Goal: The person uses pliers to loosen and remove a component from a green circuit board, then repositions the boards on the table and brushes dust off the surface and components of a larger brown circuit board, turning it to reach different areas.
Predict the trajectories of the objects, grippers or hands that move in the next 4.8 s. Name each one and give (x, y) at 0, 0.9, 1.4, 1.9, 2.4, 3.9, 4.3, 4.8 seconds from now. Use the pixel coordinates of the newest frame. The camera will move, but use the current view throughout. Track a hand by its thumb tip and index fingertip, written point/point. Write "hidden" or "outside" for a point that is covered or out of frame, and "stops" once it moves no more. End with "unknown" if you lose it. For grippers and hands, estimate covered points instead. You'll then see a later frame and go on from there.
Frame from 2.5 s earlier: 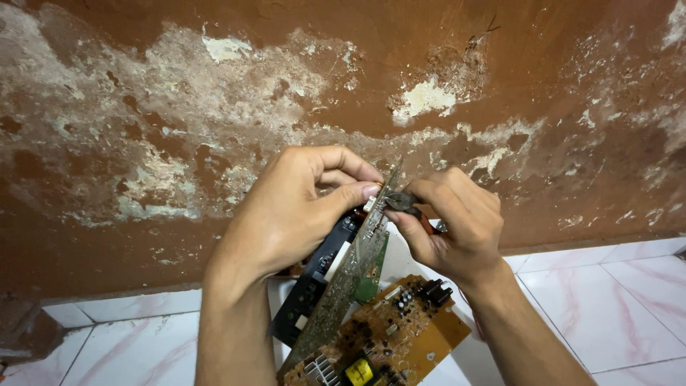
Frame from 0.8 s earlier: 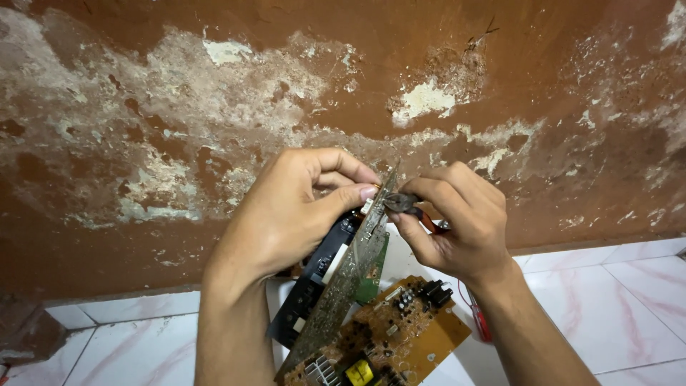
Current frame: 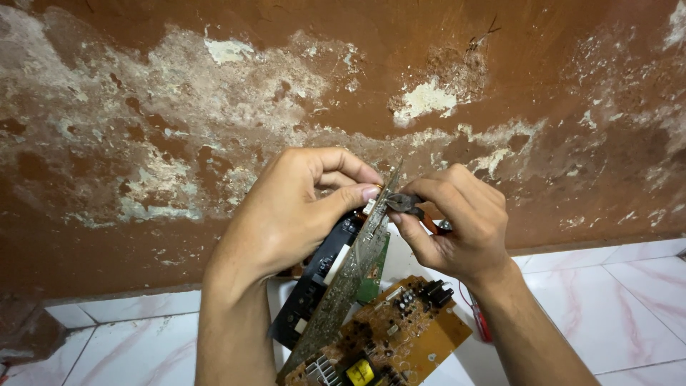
red-handled cutting pliers: (422, 216) (423, 216) (423, 214) (430, 212) (424, 210) (405, 228) stops
left hand: (377, 196)/(383, 194) (378, 194)/(384, 193) (375, 193)/(381, 189) (370, 196)/(379, 193) (358, 188)/(369, 187) (363, 190)/(374, 186) stops
right hand: (391, 207)/(405, 195) (390, 209)/(404, 196) (391, 211)/(406, 204) (392, 219)/(400, 208) (386, 212)/(404, 197) (372, 232)/(388, 203) (376, 232)/(394, 211) (379, 240)/(387, 214)

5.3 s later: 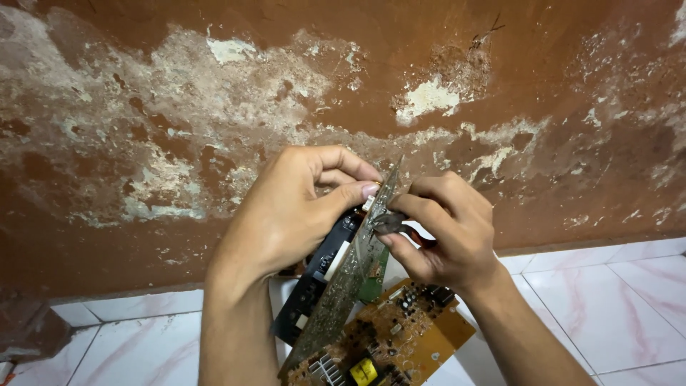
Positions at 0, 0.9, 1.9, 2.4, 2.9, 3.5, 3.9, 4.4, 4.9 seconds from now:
large brown circuit board with black and silver heatsinks: (338, 270) (340, 272) (342, 274) (339, 274) (333, 266) (361, 286) (373, 274) (353, 252) (346, 239)
red-handled cutting pliers: (409, 232) (401, 232) (404, 237) hidden hidden (481, 373) (476, 374) (466, 350) (471, 344)
left hand: (372, 195)/(381, 191) (375, 192)/(381, 189) (376, 193)/(384, 190) (373, 195)/(380, 191) (353, 186)/(362, 180) (363, 201)/(352, 190) (370, 197)/(351, 179) (355, 171)/(333, 161) (340, 174)/(313, 160)
right hand: (384, 236)/(395, 203) (383, 235)/(395, 202) (383, 235)/(397, 211) (377, 238)/(392, 209) (483, 198)/(479, 190) (426, 286)/(436, 277) (419, 282)/(441, 290) (423, 273)/(430, 267) (419, 275)/(429, 269)

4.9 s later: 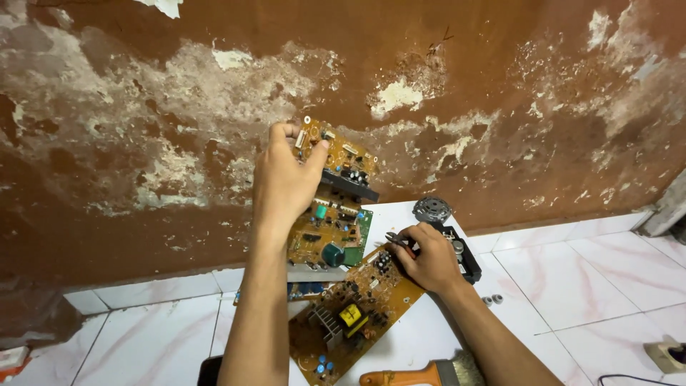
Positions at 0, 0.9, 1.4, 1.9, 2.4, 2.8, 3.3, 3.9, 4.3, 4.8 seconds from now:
large brown circuit board with black and silver heatsinks: (329, 205) (321, 208) (323, 210) (325, 211) (340, 212) (361, 251) (355, 251) (350, 231) (350, 231) (317, 200)
red-handled cutting pliers: (404, 243) (382, 255) (376, 257) (383, 253) (396, 262) stops
left hand: (323, 153)/(301, 144) (320, 152)/(293, 141) (332, 156)/(297, 131) (333, 158)/(299, 131) (366, 156)/(327, 131) (410, 214)/(391, 194) (417, 205)/(387, 177) (268, 218)/(263, 204) (290, 231)/(295, 241) (247, 224)/(262, 225)
right hand: (394, 246)/(402, 240) (395, 270)/(397, 258) (394, 272)/(393, 259) (391, 265)/(395, 249) (400, 251)/(405, 229) (408, 247)/(437, 202) (384, 259)/(414, 207) (384, 250)/(421, 205) (388, 252)/(422, 206) (404, 275)/(420, 215)

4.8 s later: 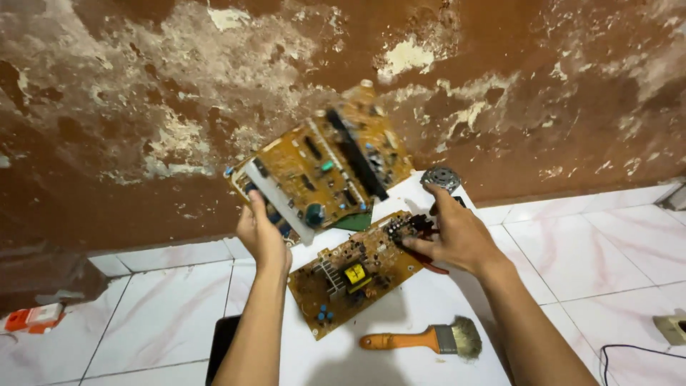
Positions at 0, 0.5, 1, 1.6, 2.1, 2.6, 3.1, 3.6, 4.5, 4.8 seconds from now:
large brown circuit board with black and silver heatsinks: (319, 169) (291, 171) (284, 166) (281, 165) (289, 168) (290, 166) (254, 176) (278, 170) (353, 194) (346, 208)
red-handled cutting pliers: (430, 264) (428, 246) (431, 250) (437, 290) (450, 290) stops
brown circuit board with yellow transformer: (361, 272) (361, 272) (361, 272) (361, 272) (351, 281) (352, 283) (354, 277) (359, 216) (337, 178) (328, 163)
left hand: (249, 193)/(265, 194) (245, 208)/(267, 197) (245, 208)/(267, 198) (245, 205)/(269, 193) (245, 203)/(270, 192) (244, 206)/(270, 198) (233, 204)/(261, 192) (237, 209)/(261, 199) (277, 202)/(283, 199) (289, 203)/(287, 198)
right hand: (406, 245)/(424, 186) (425, 275)/(422, 238) (424, 281)/(422, 241) (454, 319)/(436, 277) (397, 315)/(349, 218) (412, 294)/(352, 242) (415, 293)/(365, 237) (405, 250)/(388, 181) (418, 135)/(414, 140) (427, 185)/(420, 179)

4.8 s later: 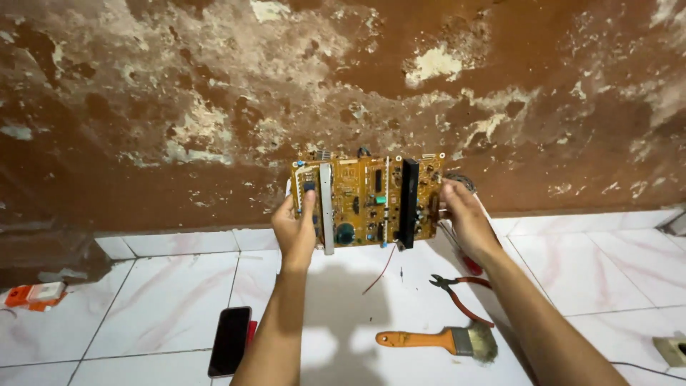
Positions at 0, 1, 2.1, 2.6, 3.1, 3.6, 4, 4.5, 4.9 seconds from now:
large brown circuit board with black and silver heatsinks: (367, 203) (383, 207) (380, 202) stops
orange-handled paintbrush: (444, 340) (444, 340) (413, 233) (386, 232) (399, 229) (402, 232) (403, 232) (430, 217) (425, 218)
left hand: (312, 193)/(309, 189) (335, 195)/(331, 207) (335, 194)/(325, 214) (335, 190)/(329, 202) (333, 196)/(327, 194) (332, 196)/(328, 194) (332, 194)/(330, 202) (333, 198)/(333, 211) (330, 195)/(327, 205)
right hand: (448, 186)/(440, 180) (444, 205)/(465, 175) (395, 240)/(393, 236) (373, 236)/(372, 216) (387, 232)/(387, 221) (389, 230)/(382, 216) (385, 232)/(381, 213) (414, 208)/(413, 194) (411, 209)/(410, 195)

